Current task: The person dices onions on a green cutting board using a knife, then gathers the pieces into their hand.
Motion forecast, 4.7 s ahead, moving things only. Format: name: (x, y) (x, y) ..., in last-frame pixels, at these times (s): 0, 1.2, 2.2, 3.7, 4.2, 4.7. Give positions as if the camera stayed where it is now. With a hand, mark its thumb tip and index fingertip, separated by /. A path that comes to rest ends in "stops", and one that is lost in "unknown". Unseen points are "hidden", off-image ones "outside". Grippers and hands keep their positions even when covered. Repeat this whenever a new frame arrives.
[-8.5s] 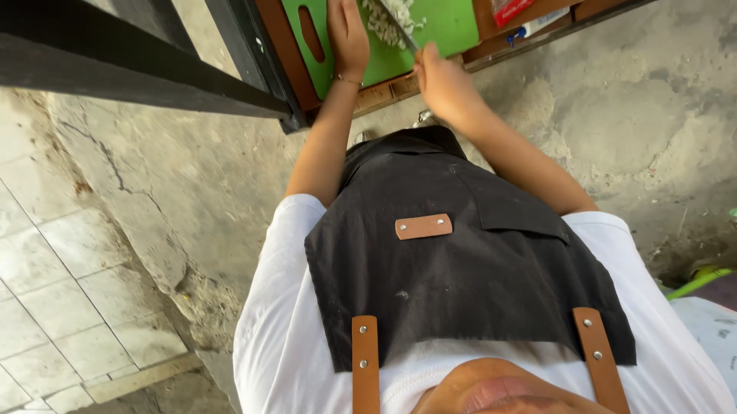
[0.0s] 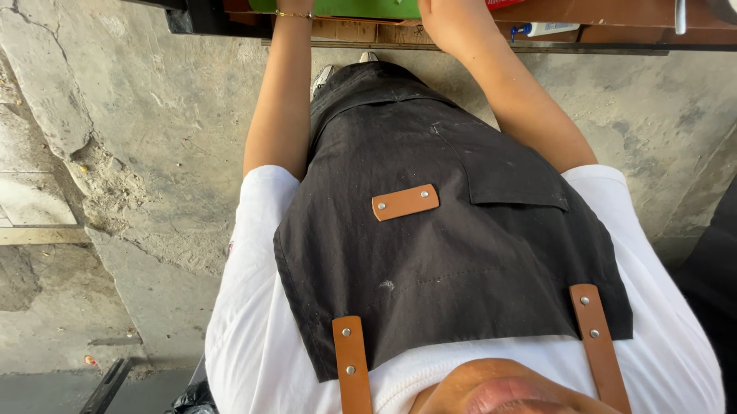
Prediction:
right hand: outside/(432, 6) outside outside outside (463, 20)/outside outside

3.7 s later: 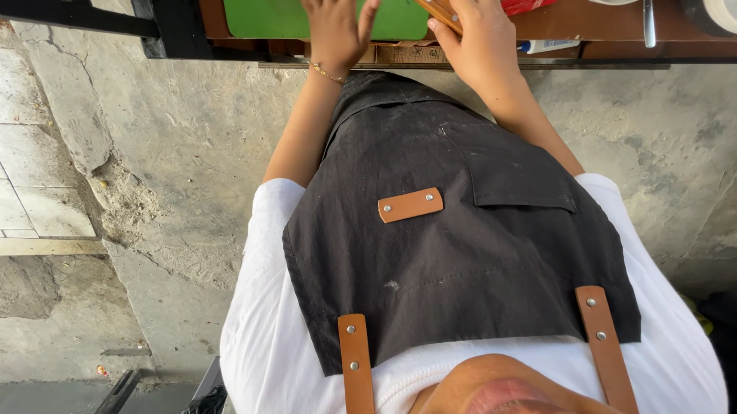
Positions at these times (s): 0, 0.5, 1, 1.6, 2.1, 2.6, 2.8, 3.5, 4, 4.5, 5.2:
wooden-handled kitchen knife: (424, 3) (438, 6) outside outside outside outside outside outside outside (392, 0) (414, 6)
right hand: (436, 23)/outside (464, 41)/(472, 5) (453, 1)/outside (438, 15)/outside (421, 41)/(429, 18) (420, 48)/(430, 25) (426, 42)/(432, 23) (418, 41)/(427, 41) (420, 34)/(430, 38) (398, 48)/(409, 48) (416, 40)/(423, 48)

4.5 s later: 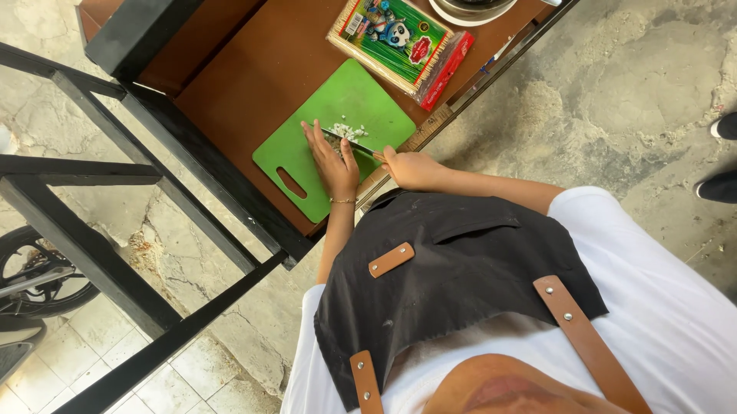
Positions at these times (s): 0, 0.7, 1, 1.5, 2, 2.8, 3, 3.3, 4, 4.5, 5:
wooden-handled kitchen knife: (362, 148) (373, 142) (377, 145) (374, 138) (372, 142) (361, 142) (359, 142) (357, 141) (355, 139) (355, 134) (358, 121)
pile of diced onion: (343, 136) (354, 133) (357, 131) (353, 132) (351, 135) (343, 134) (341, 132) (337, 133) (329, 127) (327, 137) (328, 139)
left hand: (343, 136)/(313, 120) (347, 135)/(334, 115) (349, 133)/(341, 113) (349, 134)/(335, 112) (354, 138)/(341, 116) (342, 136)/(327, 118) (341, 136)/(325, 119) (338, 138)/(322, 120) (331, 132)/(317, 114) (333, 135)/(303, 117) (335, 136)/(297, 118)
right hand: (385, 166)/(393, 159) (388, 156)/(398, 154) (389, 159)/(399, 156) (388, 152)/(397, 151) (389, 156)/(395, 153) (378, 154)/(385, 151) (378, 155)/(388, 151) (376, 151)/(384, 147) (378, 158)/(385, 147) (380, 146)/(388, 141) (386, 139)/(397, 135)

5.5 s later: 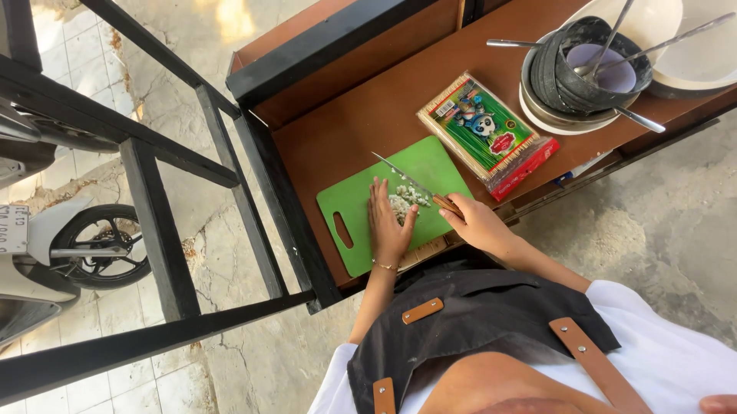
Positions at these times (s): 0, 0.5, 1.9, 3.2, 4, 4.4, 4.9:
wooden-handled kitchen knife: (421, 190) (445, 193) (433, 200) (439, 191) (406, 197) (414, 193) (421, 188)
pile of diced onion: (405, 201) (409, 197) (410, 204) (388, 194) (381, 198) stops
left hand: (417, 205)/(384, 180) (437, 218)/(399, 177) (413, 208)/(404, 179) (394, 198)/(382, 176) (398, 201)/(371, 179) stops
right hand: (443, 212)/(447, 205) (464, 216)/(473, 216) (446, 217)/(453, 223) (471, 210)/(467, 189) (427, 222)/(430, 211) (429, 213)/(437, 212) (436, 210)/(446, 211)

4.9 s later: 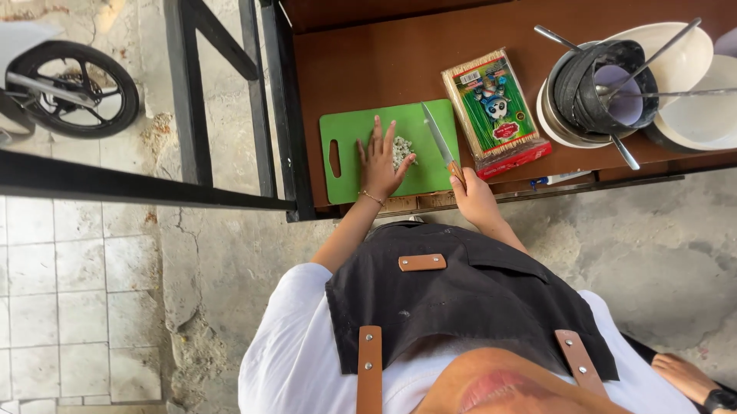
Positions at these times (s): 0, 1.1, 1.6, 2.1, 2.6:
wooden-handled kitchen knife: (444, 151) (425, 164) (419, 156) (423, 155) (429, 174)
pile of diced onion: (401, 152) (401, 154) (401, 155) (401, 152) (417, 154)
left hand: (413, 155)/(391, 123) (414, 156)/(396, 133) (411, 156)/(401, 139) (389, 142)/(385, 131) (414, 151)/(396, 127)
right hand: (452, 177)/(460, 181) (440, 188)/(449, 189) (433, 184)/(441, 183) (439, 181)/(444, 183) (438, 196)/(446, 195)

